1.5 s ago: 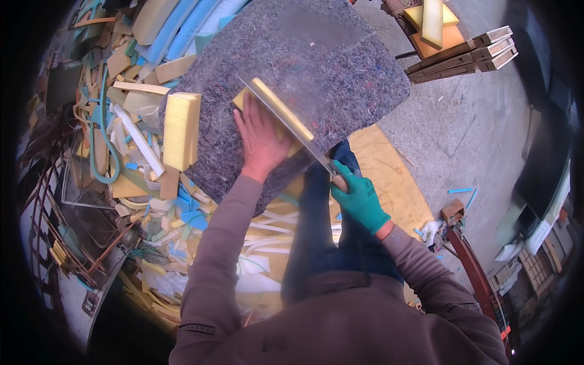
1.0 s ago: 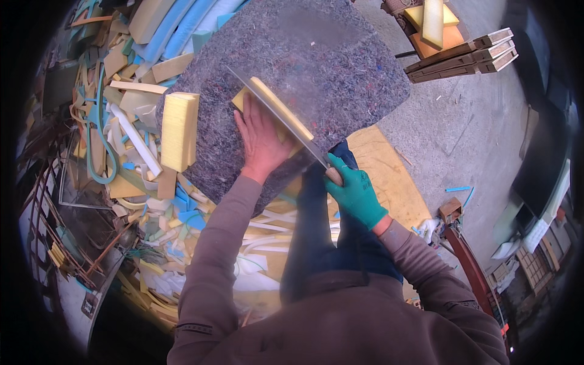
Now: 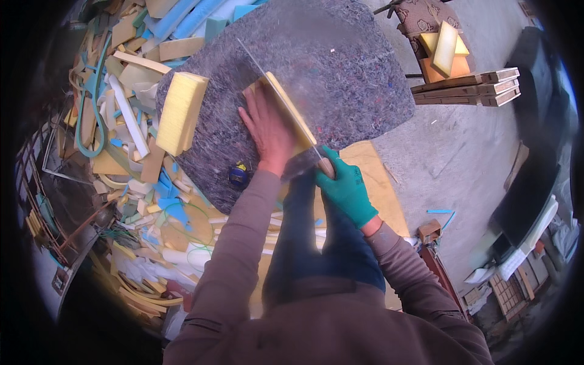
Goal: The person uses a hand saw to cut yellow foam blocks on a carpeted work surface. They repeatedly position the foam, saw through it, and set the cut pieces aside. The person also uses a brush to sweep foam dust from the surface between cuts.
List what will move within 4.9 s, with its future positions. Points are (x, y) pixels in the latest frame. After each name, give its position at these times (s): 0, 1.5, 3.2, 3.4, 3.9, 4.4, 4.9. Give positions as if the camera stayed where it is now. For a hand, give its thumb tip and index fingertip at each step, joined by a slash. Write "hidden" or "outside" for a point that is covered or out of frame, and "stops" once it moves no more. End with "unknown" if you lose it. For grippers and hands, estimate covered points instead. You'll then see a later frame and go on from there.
large cleaver knife with wooden handle: (284, 102) (312, 149) (276, 93) (282, 97) (314, 143) (296, 116) (279, 92)
left hand: (288, 112)/(265, 86) (286, 111)/(264, 86) (299, 107)/(271, 84) (299, 107)/(272, 84) (294, 107)/(272, 84) (302, 106)/(271, 84) (295, 108)/(271, 84)
right hand: (316, 171)/(321, 147) (334, 207)/(338, 183) (307, 149)/(309, 127) (313, 154)/(315, 133) (344, 209)/(347, 186) (330, 182)/(331, 161) (314, 154)/(314, 134)

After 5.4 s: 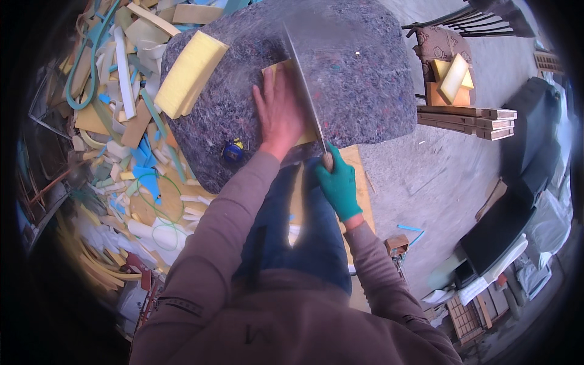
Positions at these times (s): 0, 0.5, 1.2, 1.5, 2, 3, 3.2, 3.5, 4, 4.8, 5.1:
large cleaver knife with wooden handle: (306, 93) (332, 170) (364, 62) stops
yellow foam block: (288, 102) (290, 102) (289, 99) (269, 97) (269, 97) (269, 97) (269, 97) (269, 97) (269, 96) (357, 78) (441, 67)
blue and yellow tape measure: (234, 151) (234, 151) (234, 151) (248, 156) (274, 165) (244, 112) (251, 117) (252, 118) hidden hidden hidden
left hand: (301, 97)/(286, 69) (298, 101)/(287, 71) (306, 109)/(278, 79) (271, 126)/(247, 104) (280, 177)/(272, 159) (260, 108)/(249, 101) (267, 115)/(254, 110) (267, 116)/(258, 112) (294, 121)/(255, 104) (332, 118)/(336, 71) (324, 83)/(309, 52)
right hand: (320, 167)/(326, 147) (339, 227)/(345, 211) (348, 127)/(364, 108) (310, 143)/(319, 124) (273, 166)/(273, 153) (334, 86)/(333, 86) (335, 84)/(336, 83) (335, 83)/(336, 82) (330, 94)/(338, 71) (334, 109)/(336, 97) (431, 73)/(426, 75)

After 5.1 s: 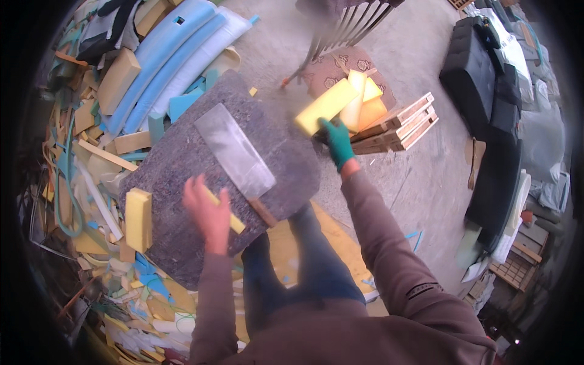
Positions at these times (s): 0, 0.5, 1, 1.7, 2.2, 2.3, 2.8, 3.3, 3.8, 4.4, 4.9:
large cleaver knife with wooden handle: (237, 159) (237, 159) (237, 159) (237, 159) (237, 159) (237, 159) (237, 159) (237, 159) (237, 159) (251, 150) (250, 163)
yellow foam block: (326, 107) (336, 62) stops
narrow yellow foam strip: (225, 214) (225, 214) (225, 214) (213, 211) (207, 155) (206, 140) (209, 55) (209, 55) hidden hidden hidden
blue and yellow tape measure: hidden hidden (217, 228) (193, 259) (193, 259) (193, 259) (199, 253) (214, 271) (192, 264) (182, 237) (182, 233)
yellow foam block: (136, 219) (136, 219) (136, 219) (136, 219) (174, 221) (200, 215) (209, 211) stops
left hand: (222, 194)/(198, 178) (218, 230)/(199, 226) (227, 223)/(208, 224) (181, 240)/(170, 237) (192, 228)/(155, 216) (220, 220)/(180, 210) (210, 247)/(191, 246) (234, 264)/(218, 256) (205, 255)/(204, 250) (193, 228)/(192, 226) (194, 224)/(192, 222)
right hand: (318, 119)/(318, 121) (328, 70)/(328, 74) (309, 107)/(306, 102) (235, 199)/(234, 188) (271, 169)/(278, 152) (273, 195)/(283, 175) (268, 210)/(275, 188) (223, 258)/(223, 251) (232, 235)/(227, 217) (277, 203)/(282, 181) (283, 217)/(284, 201)

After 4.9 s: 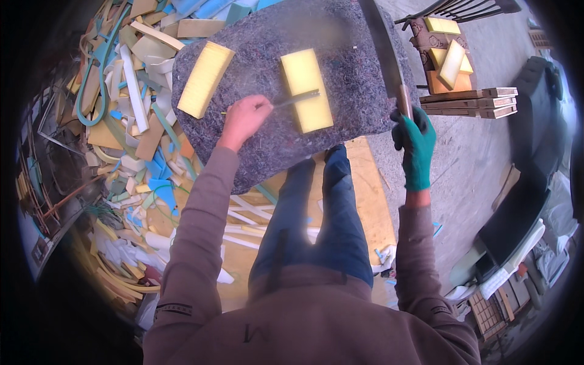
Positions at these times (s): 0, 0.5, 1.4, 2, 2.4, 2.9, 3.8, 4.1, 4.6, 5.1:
large cleaver knife with wooden handle: (388, 53) (350, 95) (330, 107) (324, 108) (327, 109) (324, 111) stops
left hand: (269, 106)/(265, 106) (270, 105)/(267, 105) (270, 106)/(265, 107) (269, 108)/(266, 109) (271, 107)/(266, 109) (262, 109)/(260, 111) (303, 111)/(306, 68) (301, 113)/(303, 66) (311, 119)/(306, 67) (313, 120)/(304, 64)
right hand: (399, 121)/(399, 108) (351, 172)/(355, 161) (339, 180)/(347, 157) (331, 181)/(343, 158) (331, 182)/(344, 158) (331, 180)/(342, 158) (327, 179)/(336, 157) stops

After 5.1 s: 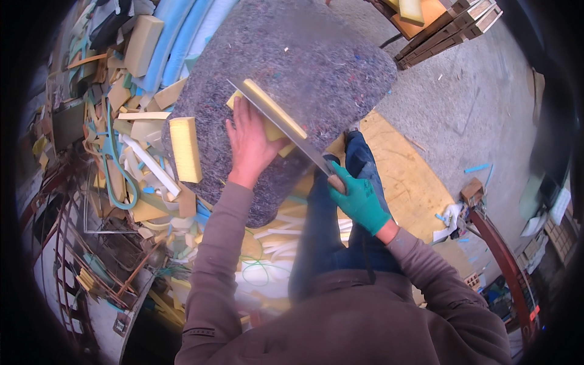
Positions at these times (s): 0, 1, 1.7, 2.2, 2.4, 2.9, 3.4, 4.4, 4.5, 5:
large cleaver knife with wooden handle: (287, 130) (288, 133) (285, 125) (276, 116) (274, 116) (266, 110) (260, 107) (301, 140) (298, 138) (291, 130)
right hand: (331, 190)/(331, 161) (333, 189)/(333, 163) (328, 184)/(329, 158) (320, 180)/(321, 152) (316, 176)/(318, 149) (308, 169)/(309, 142) (306, 166)/(306, 138) (343, 195)/(342, 171) (341, 193)/(340, 169) (334, 186)/(334, 162)

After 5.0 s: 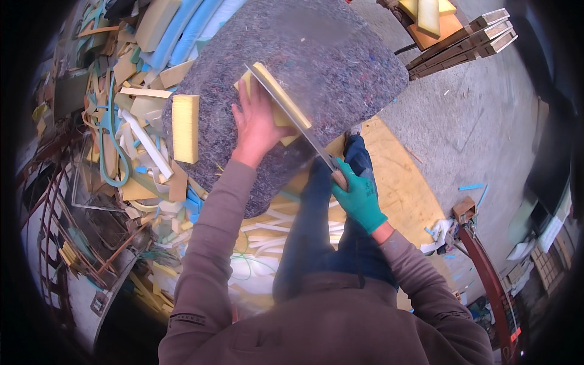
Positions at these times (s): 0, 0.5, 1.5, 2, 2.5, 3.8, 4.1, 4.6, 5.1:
large cleaver knife with wooden handle: (296, 121) (282, 104) (292, 94) (278, 78) (270, 70) (305, 127) (299, 122) (269, 84) (294, 118)
left hand: (297, 133)/(263, 82) (296, 131)/(264, 78) (282, 101)/(267, 75) (285, 101)/(267, 75) (280, 95)/(263, 70) (279, 95)/(260, 71) (279, 98)/(259, 72) (277, 92)/(256, 71) (278, 92)/(255, 71)
right hand: (332, 184)/(335, 159) (323, 169)/(325, 142) (324, 155)/(325, 133) (312, 140)/(314, 120) (302, 129)/(304, 107) (337, 189)/(338, 166) (331, 185)/(335, 161) (307, 148)/(311, 126) (331, 181)/(333, 157)

